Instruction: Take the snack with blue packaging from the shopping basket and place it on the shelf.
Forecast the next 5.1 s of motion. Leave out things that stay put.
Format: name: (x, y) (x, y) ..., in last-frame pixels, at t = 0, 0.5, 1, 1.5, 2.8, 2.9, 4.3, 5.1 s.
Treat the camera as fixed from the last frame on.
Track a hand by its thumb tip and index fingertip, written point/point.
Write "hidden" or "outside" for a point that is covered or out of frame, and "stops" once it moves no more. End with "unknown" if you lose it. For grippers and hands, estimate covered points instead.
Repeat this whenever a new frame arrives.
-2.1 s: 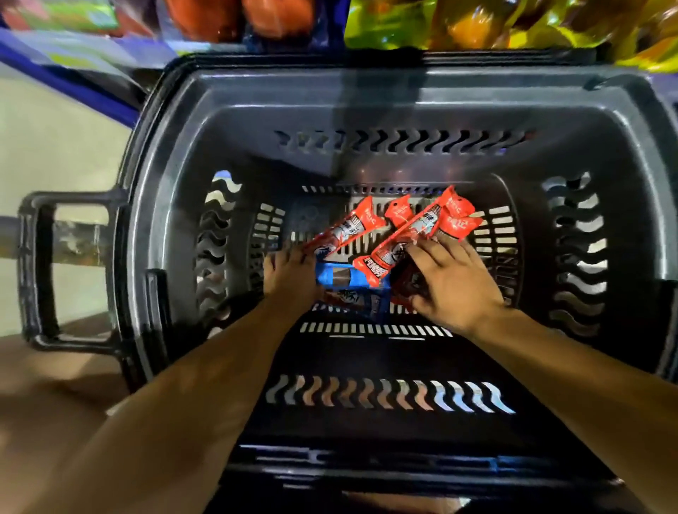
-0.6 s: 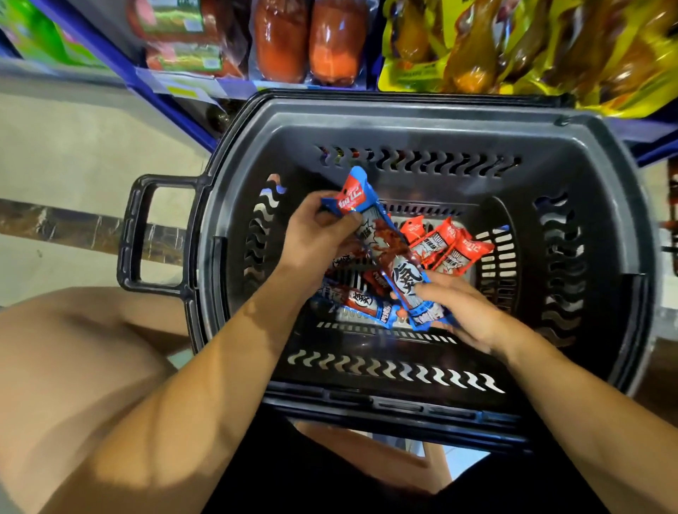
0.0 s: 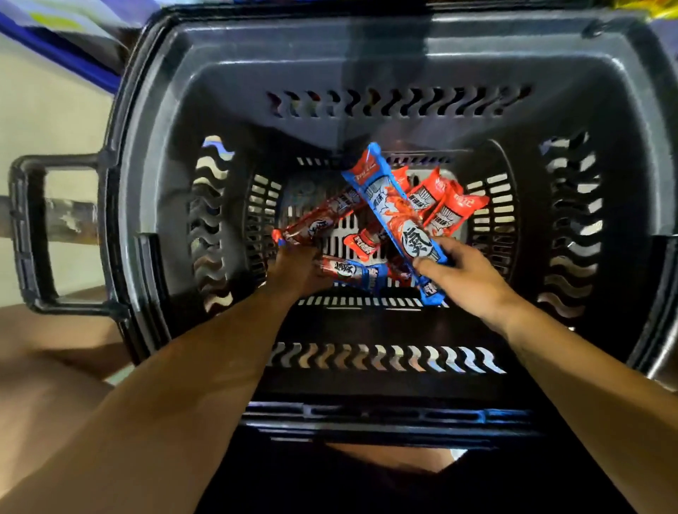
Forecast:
blue snack packet: (397, 223) (405, 221) (408, 212) (442, 206) (439, 229) (428, 208) hidden hidden
blue snack packet: (355, 272) (348, 277) (357, 236) (278, 245) (264, 242) (184, 220) hidden hidden
left hand: (336, 282)/(319, 260) (320, 271)/(313, 242) (328, 240)/(312, 221) (259, 198)/(247, 181) (279, 355)/(279, 285) (216, 382)/(224, 282) unknown
right hand: (411, 259)/(411, 248) (416, 258)/(414, 243) (417, 251)/(417, 241) (450, 270)/(440, 258) (422, 322)/(413, 298) (410, 344)/(408, 310) unknown

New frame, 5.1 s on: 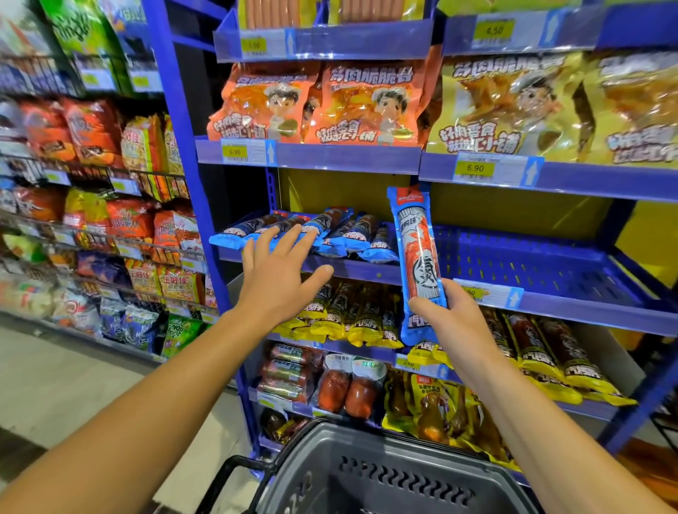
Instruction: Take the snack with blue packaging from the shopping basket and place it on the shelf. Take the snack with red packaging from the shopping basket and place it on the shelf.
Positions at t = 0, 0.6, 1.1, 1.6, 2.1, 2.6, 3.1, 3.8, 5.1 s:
blue snack packet: (420, 265) (406, 271) (342, 256) (288, 247) (263, 248) (270, 229) (277, 224) (275, 227) hidden
left hand: (329, 266)/(313, 230) (346, 284)/(336, 260) (319, 308)/(326, 300) (264, 297)/(269, 290) (243, 288)/(250, 288) (257, 233)/(258, 241) (268, 218)/(257, 223) (286, 253)/(271, 229) outside
right hand: (409, 296)/(416, 279) (411, 297)/(403, 292) (351, 287)/(353, 270) (389, 297)/(418, 257) (374, 296)/(396, 248) (391, 298)/(412, 249) (395, 306)/(410, 263) (392, 312)/(410, 263) outside

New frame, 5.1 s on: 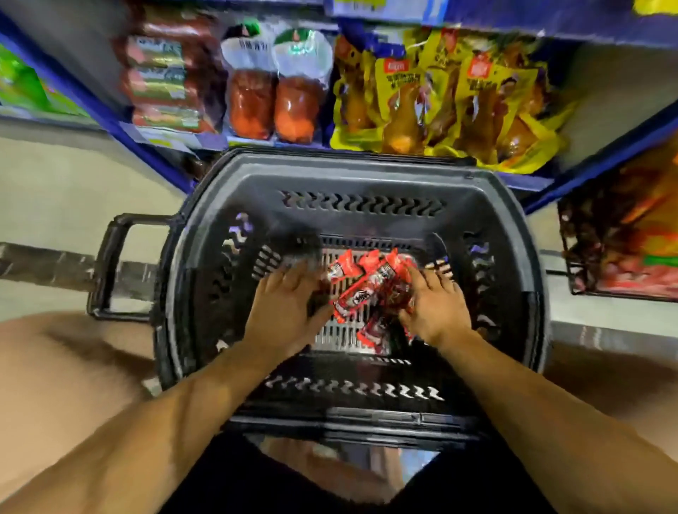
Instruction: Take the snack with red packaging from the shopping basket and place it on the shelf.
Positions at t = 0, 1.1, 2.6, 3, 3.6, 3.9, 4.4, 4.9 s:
red snack packet: (368, 286) (375, 285) (365, 276) (393, 284) (381, 313) (381, 313) (422, 258) hidden
red snack packet: (366, 266) (366, 266) (321, 264) (347, 277) (330, 293) (310, 297) (254, 224) hidden
left hand: (331, 303)/(318, 273) (346, 300)/(334, 278) (308, 297)/(305, 286) (338, 316)/(338, 302) (332, 336)/(327, 318) (321, 338)/(318, 321) (284, 310)/(280, 275) unknown
right hand: (397, 307)/(413, 259) (392, 255)/(406, 252) (374, 256)/(383, 256) (401, 243)/(406, 242) (369, 297)/(362, 290) (354, 370)/(362, 313) (392, 317)/(408, 254) unknown

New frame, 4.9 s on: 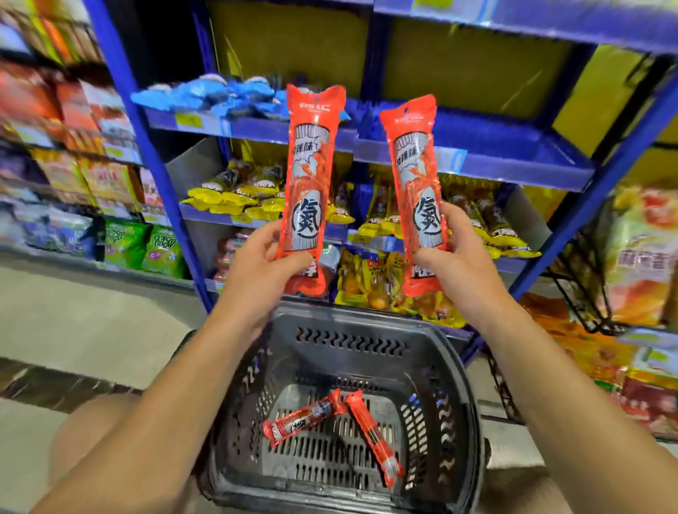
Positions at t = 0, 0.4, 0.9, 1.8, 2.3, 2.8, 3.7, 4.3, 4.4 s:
red snack packet: (418, 196) (403, 127) (394, 118) (383, 111) (381, 111) (383, 106) (390, 111) stops
red snack packet: (309, 191) (306, 142) (312, 131) (311, 132) (311, 131) (342, 126) (434, 119) stops
left hand: (309, 261)/(307, 229) (307, 204)/(305, 174) (313, 185)/(311, 159) (310, 183)/(309, 158) (312, 184)/(311, 157) (338, 197)/(334, 159) (383, 139)/(385, 112) stops
right hand: (409, 255)/(419, 205) (401, 144)/(415, 142) (391, 143)/(404, 118) (387, 137)/(386, 114) (376, 134)/(381, 111) (390, 144)/(388, 125) (438, 108)/(439, 124) (432, 108)/(435, 102) (428, 136)/(430, 110)

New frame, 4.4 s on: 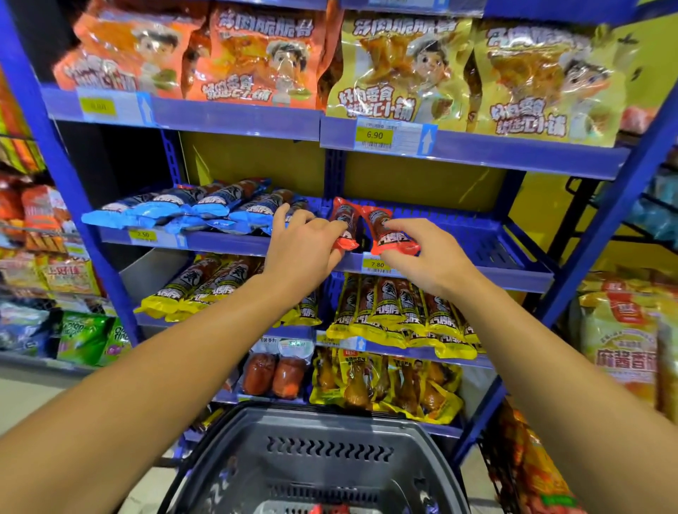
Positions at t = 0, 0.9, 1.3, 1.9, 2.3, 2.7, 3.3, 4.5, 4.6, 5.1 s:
left hand: (339, 246)/(343, 220) (340, 245)/(342, 224) (343, 245)/(343, 222) (341, 313)/(332, 259) (323, 434)/(311, 371) outside/(304, 454) outside/(302, 512) (293, 513)/(283, 507) (291, 501)/(291, 503) (304, 501)/(307, 505)
right hand: (384, 250)/(385, 221) (379, 252)/(374, 225) (377, 256)/(378, 220) (358, 325)/(370, 267) (339, 442)/(348, 369) outside/(341, 464) outside outside outside outside

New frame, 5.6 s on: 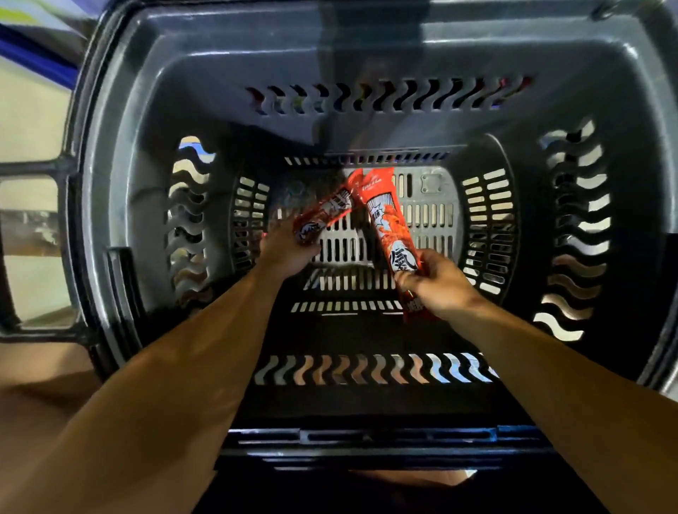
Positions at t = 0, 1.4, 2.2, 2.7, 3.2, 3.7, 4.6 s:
red snack packet: (394, 240) (428, 245) hidden hidden hidden hidden hidden
red snack packet: (318, 218) (336, 217) (293, 89) hidden hidden hidden hidden
left hand: (320, 247)/(302, 219) (342, 248)/(335, 254) (294, 504)/(320, 436) unknown
right hand: (395, 274)/(397, 256) (417, 252)/(416, 242) (627, 431)/(604, 349) unknown

